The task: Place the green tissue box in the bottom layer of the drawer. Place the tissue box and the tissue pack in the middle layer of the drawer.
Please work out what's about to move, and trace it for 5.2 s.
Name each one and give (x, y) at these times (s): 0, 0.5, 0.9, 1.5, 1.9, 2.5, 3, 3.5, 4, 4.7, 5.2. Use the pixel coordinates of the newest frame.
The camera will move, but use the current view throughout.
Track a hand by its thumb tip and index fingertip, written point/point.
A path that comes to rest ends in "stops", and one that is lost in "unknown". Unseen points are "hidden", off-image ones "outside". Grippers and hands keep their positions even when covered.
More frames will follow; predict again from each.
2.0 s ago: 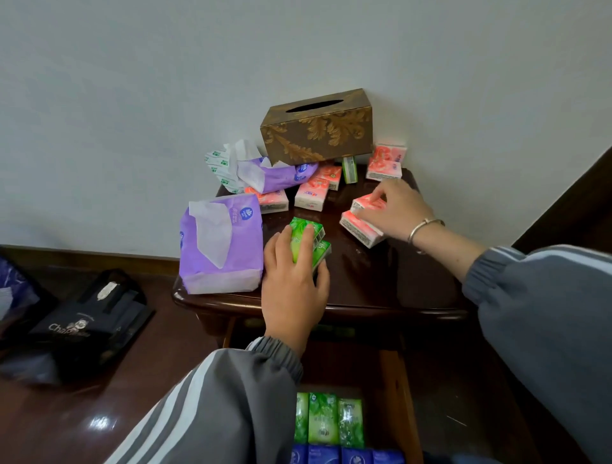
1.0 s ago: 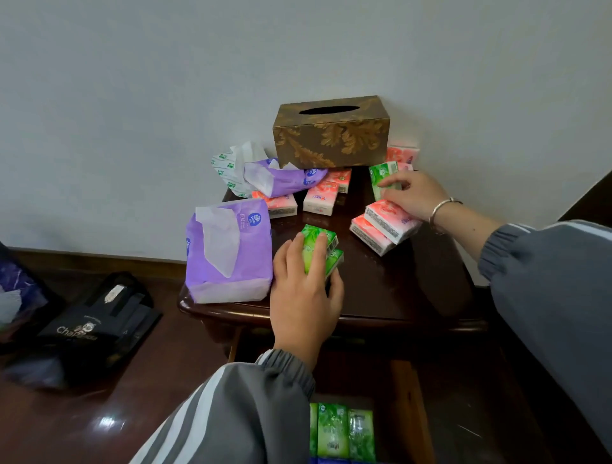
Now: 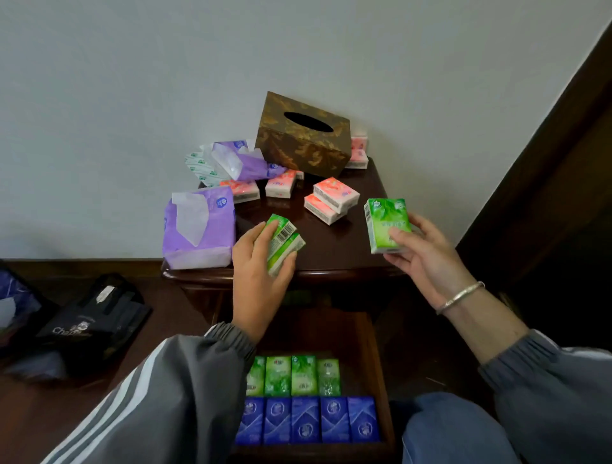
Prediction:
pair of green pocket tissue packs: (283, 244) (296, 357) (273, 364) (296, 365) (342, 349) (349, 379) (351, 381) (351, 373) (355, 378) stops
green pocket tissue pack: (387, 225) (343, 364) (328, 369) (330, 373) stops
left hand: (289, 255)/(273, 222) (304, 363)/(291, 336) (283, 366)/(266, 344) (308, 377)/(289, 342) (246, 351)/(221, 328) (233, 368)/(204, 369) (236, 370)/(198, 366) (239, 374)/(195, 366) (239, 388)/(197, 366) (254, 356)/(244, 341) (265, 193)/(270, 177)
right hand: (390, 230)/(396, 210) (339, 367)/(350, 340) (325, 374)/(340, 358) (298, 333)/(293, 354) (338, 343)/(338, 325) (341, 370)/(335, 357) (354, 378)/(338, 346) (354, 368)/(338, 337) (353, 370)/(342, 358) (378, 264)/(373, 243) (346, 230)/(361, 211)

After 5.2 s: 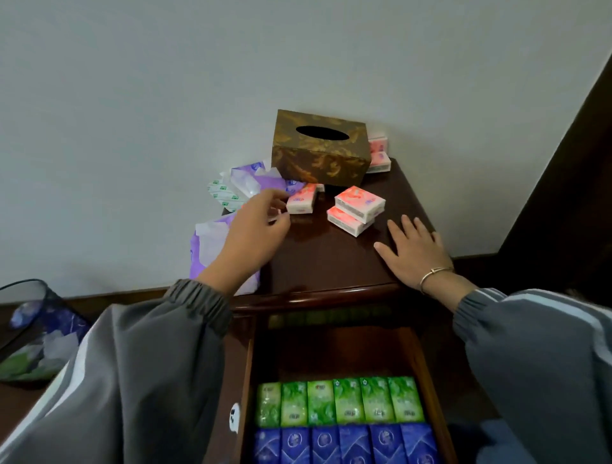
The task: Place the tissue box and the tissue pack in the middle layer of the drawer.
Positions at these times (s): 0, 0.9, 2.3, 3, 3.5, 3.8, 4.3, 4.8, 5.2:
brown and gold tissue box: (320, 148) (320, 130) (119, 365) (315, 392) (303, 392) (299, 391) (299, 395) (299, 386) (309, 379)
large purple tissue pack: (215, 251) hidden (282, 278) (425, 385) (382, 355) (377, 352) (374, 348) stops
left hand: (285, 214)/(288, 197) (306, 147)/(319, 123) (118, 405)/(107, 356) (310, 409)/(312, 364) (294, 407)/(298, 362) (290, 408)/(294, 365) (292, 416)/(292, 372) (299, 411)/(296, 368) (270, 404)/(248, 380)
right hand: (376, 241)/(390, 219) (377, 245)/(390, 218) (323, 291)/(316, 291) (455, 396)/(450, 392) (394, 360)/(393, 364) (395, 363)/(393, 364) (394, 362)/(384, 344) (341, 381)/(360, 381) (349, 370)/(365, 380)

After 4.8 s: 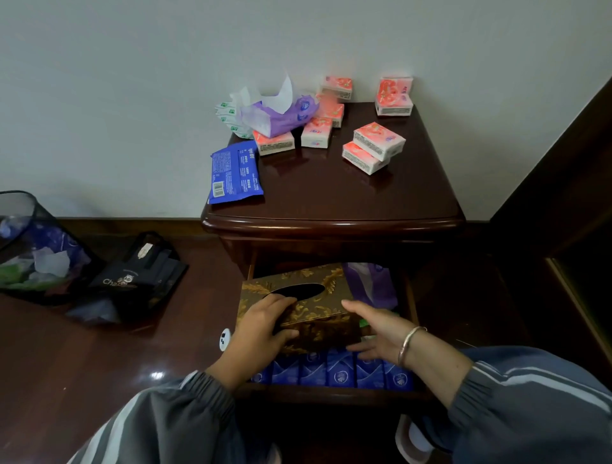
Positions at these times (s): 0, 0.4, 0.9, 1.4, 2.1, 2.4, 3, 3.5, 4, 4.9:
brown and gold tissue box: (298, 307) (307, 303) (300, 291) (298, 286) (298, 286) (299, 283) (299, 282) (298, 283) (303, 283) hidden
wooden top drawer: hidden hidden hidden hidden hidden hidden hidden hidden (332, 258) (333, 276)
left hand: (297, 327)/(296, 291) (270, 320)/(249, 299) (257, 316)/(266, 279) (255, 304)/(251, 274) (247, 308)/(250, 276) (254, 310)/(256, 276) (262, 315)/(260, 288) (284, 307)/(273, 282) (256, 282)/(238, 262) (193, 312)/(209, 302)
right hand: (339, 304)/(352, 310) (347, 297)/(359, 308) (343, 272)/(347, 287) (338, 277)/(341, 283) (348, 270)/(344, 285) (345, 270)/(342, 285) (339, 289)/(339, 315) (320, 306)/(332, 285) (382, 285)/(382, 278) (478, 287)/(460, 296)

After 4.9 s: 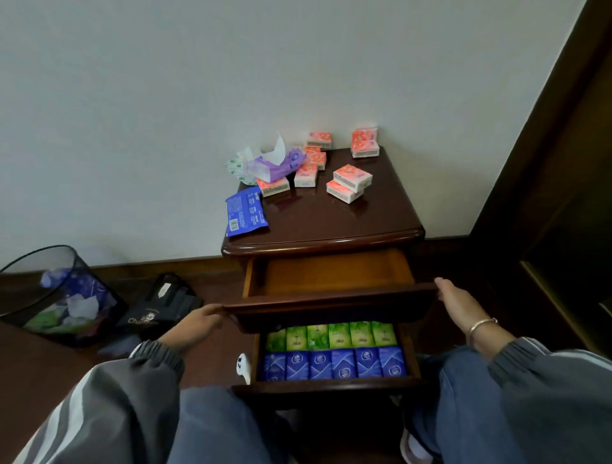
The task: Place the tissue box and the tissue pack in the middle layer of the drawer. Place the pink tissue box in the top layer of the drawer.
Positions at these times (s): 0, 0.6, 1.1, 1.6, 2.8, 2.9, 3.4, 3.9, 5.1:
wooden top drawer: (330, 289) (328, 297) (328, 314) (324, 301) stops
pink pocket tissue pack: (352, 177) (352, 177) (352, 177) (352, 177) (315, 190) (304, 193) (326, 177) (315, 177) (231, 295)
pink pocket tissue pack: (342, 191) (342, 191) (342, 191) (342, 191) (326, 209) (318, 208) (340, 195) (332, 189) (260, 300)
pink pocket tissue pack: (365, 149) (365, 149) (365, 149) (365, 149) (365, 149) (365, 149) (365, 149) (362, 150) (332, 310)
pink pocket tissue pack: (364, 135) (364, 135) (364, 135) (364, 135) (364, 135) (364, 135) (364, 135) (359, 137) (332, 286)
left hand: (220, 320)/(231, 313) (305, 311)/(295, 317) (304, 334)/(287, 360) (300, 239)/(307, 240) (329, 194)/(315, 188) (320, 197)/(300, 189) (338, 179)/(323, 176) (327, 176)/(314, 171) (246, 287)/(233, 291)
right hand: (436, 279)/(428, 289) (378, 315)/(380, 307) (381, 350)/(389, 353) (389, 207)/(399, 190) (374, 220)/(377, 204) (372, 219)/(376, 203) (369, 158)/(370, 144) (356, 160)/(363, 132) (309, 290)/(322, 288)

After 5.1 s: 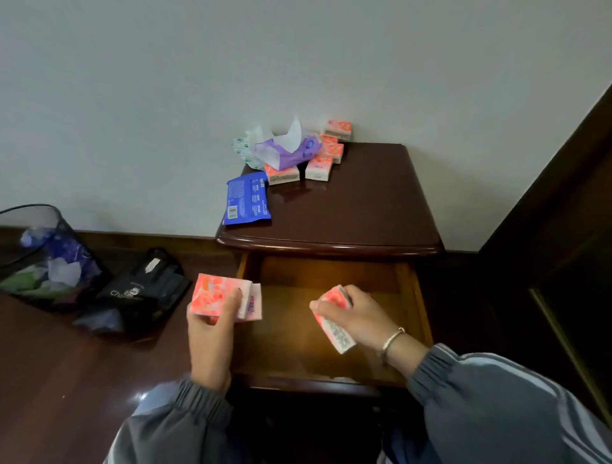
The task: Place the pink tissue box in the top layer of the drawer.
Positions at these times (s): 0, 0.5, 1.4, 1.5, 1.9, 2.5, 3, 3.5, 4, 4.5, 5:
pink pocket tissue pack: (220, 296) (173, 306) (178, 305) (178, 305) (179, 304) (182, 304) (182, 304) (184, 304) (199, 304) (237, 315) (253, 337)
pink pocket tissue pack: (252, 303) (216, 304) (223, 303) (224, 302) (225, 302) (227, 303) (229, 303) (231, 304) (247, 314) (286, 331) (283, 342)
pink pocket tissue pack: (333, 327) (247, 333) (247, 333) (247, 333) (243, 338) (244, 352) stops
pink pocket tissue pack: (338, 301) (277, 343) (269, 346) (267, 347) (263, 354) (273, 354) (273, 353) (278, 352) (269, 357) (269, 357) hidden
left hand: (239, 289)/(223, 288) (196, 295)/(191, 294) (202, 297)/(197, 293) (202, 299)/(197, 294) (202, 298)/(196, 295) (204, 298)/(200, 293) (204, 298)/(201, 293) (205, 299)/(201, 293) (217, 305)/(228, 297) (246, 318)/(234, 290) (254, 330)/(261, 298)
right hand: (310, 303)/(324, 300) (271, 324)/(275, 335) (276, 335)/(282, 327) (274, 327)/(279, 311) (237, 329)/(242, 311) (267, 337)/(260, 328) (264, 343)/(267, 327) (278, 331)/(281, 318) (254, 303)/(246, 308) (293, 331)/(293, 318) (285, 348)/(283, 309)

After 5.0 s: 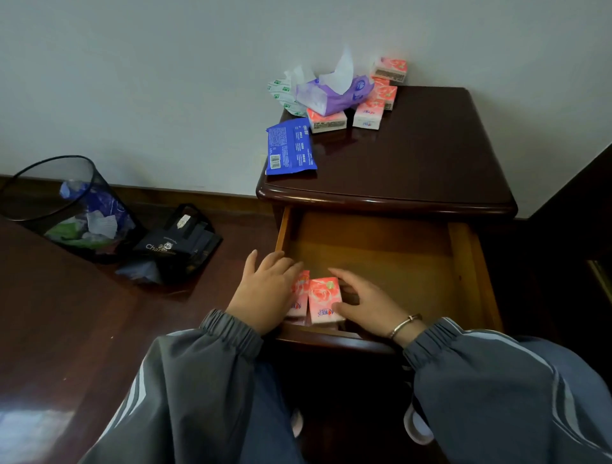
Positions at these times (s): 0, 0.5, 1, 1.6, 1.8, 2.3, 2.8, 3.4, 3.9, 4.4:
pink pocket tissue pack: (327, 121) (327, 121) (327, 121) (327, 121) (327, 121) (319, 125) (332, 134) (331, 134) (338, 141) (328, 147)
pink pocket tissue pack: (368, 114) (368, 114) (368, 114) (368, 114) (368, 114) (370, 113) (381, 133) (382, 133) (386, 156) (382, 162)
bunch of three pink pocket tissue packs: (385, 85) (385, 85) (385, 85) (385, 85) (385, 85) (385, 85) (385, 85) (382, 93) (422, 133) (426, 130)
left hand: (299, 287)/(305, 255) (299, 293)/(305, 269) (304, 286)/(311, 264) (357, 151)/(353, 132) (362, 145)/(351, 124) (381, 129)/(369, 109) (389, 143)/(375, 136) (392, 142)/(377, 129) (397, 155)/(385, 151) (381, 144)/(366, 123)
right hand: (331, 306)/(327, 267) (331, 298)/(326, 277) (343, 275)/(336, 257) (409, 169)/(417, 152) (409, 169)/(417, 150) (412, 169)/(420, 148) (396, 90)/(403, 74) (367, 96)/(367, 90) (406, 140)/(401, 125) (376, 92)/(370, 80)

